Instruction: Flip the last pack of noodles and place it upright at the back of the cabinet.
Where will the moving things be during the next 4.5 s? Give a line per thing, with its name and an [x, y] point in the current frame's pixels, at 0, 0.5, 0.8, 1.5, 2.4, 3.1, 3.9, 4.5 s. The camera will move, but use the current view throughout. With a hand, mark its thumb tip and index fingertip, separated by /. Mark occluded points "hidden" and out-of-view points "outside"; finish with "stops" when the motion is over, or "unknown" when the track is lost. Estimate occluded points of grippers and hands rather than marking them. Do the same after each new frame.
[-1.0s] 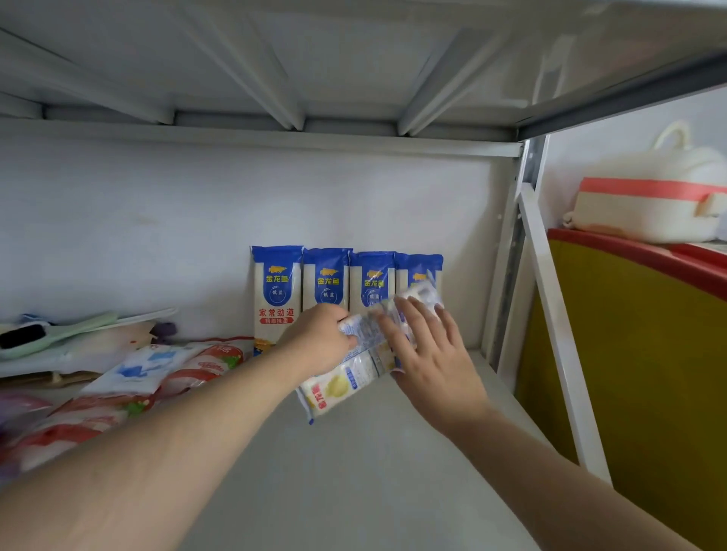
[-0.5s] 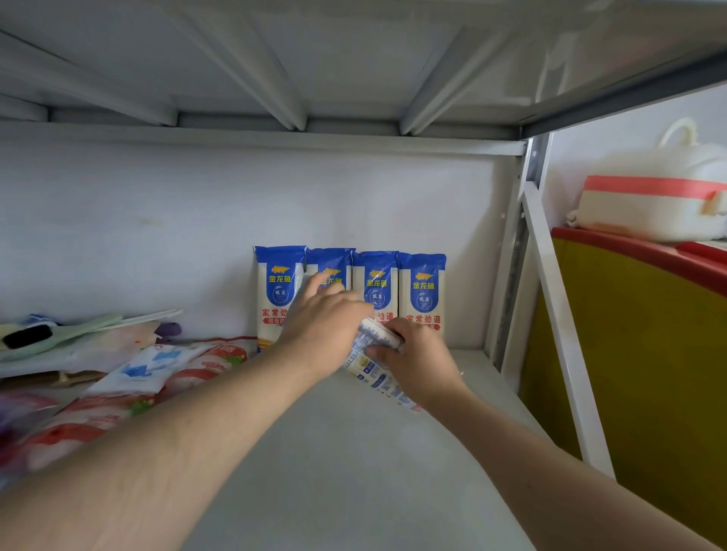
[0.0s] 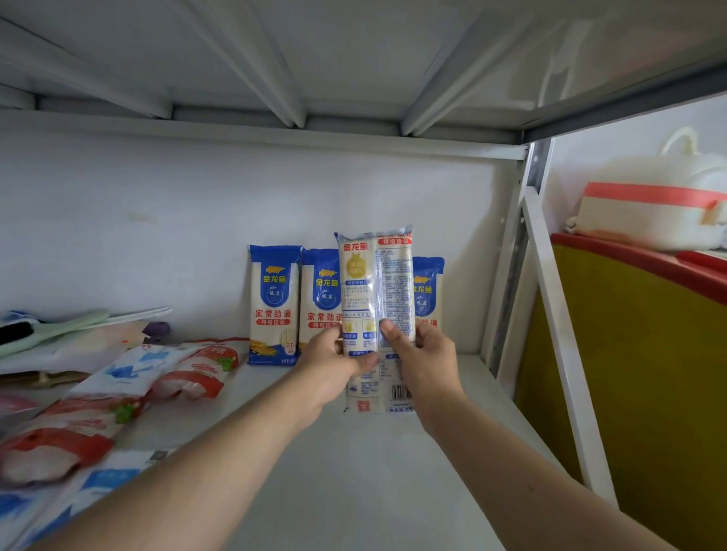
blue and white noodle pack: [377, 322] [366, 324] [362, 321] [373, 339] [367, 349] [375, 350] [390, 340] [425, 339]
left hand: [379, 357]/[371, 334] [365, 354]/[356, 333] [359, 347]/[349, 328] [399, 371]/[385, 343] [358, 261]/[350, 285] [354, 259]/[358, 267] [385, 375]/[379, 353] [415, 391]/[407, 363]
right hand: [384, 321]/[385, 321] [372, 323]/[373, 318] [368, 328]/[398, 303] [363, 313]/[367, 322] [383, 286]/[379, 290] [403, 265]/[394, 279] [400, 320]/[407, 307] [429, 349]/[434, 338]

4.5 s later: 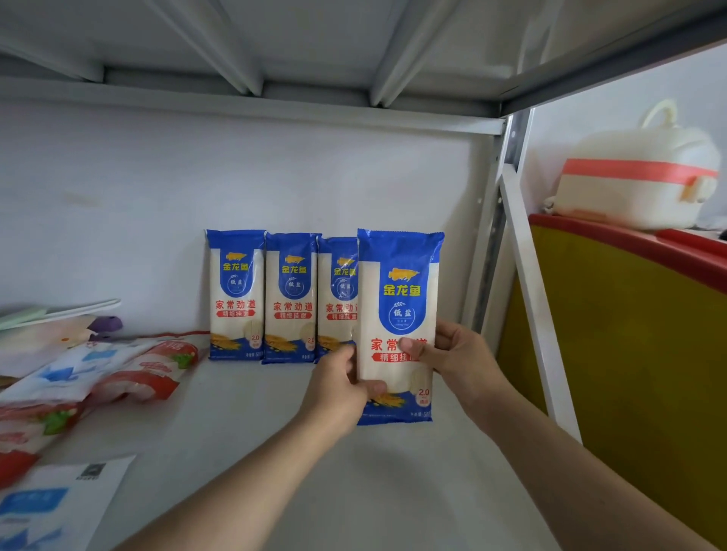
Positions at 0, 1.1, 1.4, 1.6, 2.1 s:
blue and white noodle pack: [396, 328] [448, 306] stops
left hand: [386, 385]/[378, 354] [436, 374]/[428, 316] [445, 377]/[441, 326] [444, 373]/[437, 327] [446, 371]/[435, 326]
right hand: [400, 340]/[406, 327] [446, 320]/[452, 314] [448, 318]/[453, 311] [445, 317]/[449, 310] [444, 313]/[450, 306]

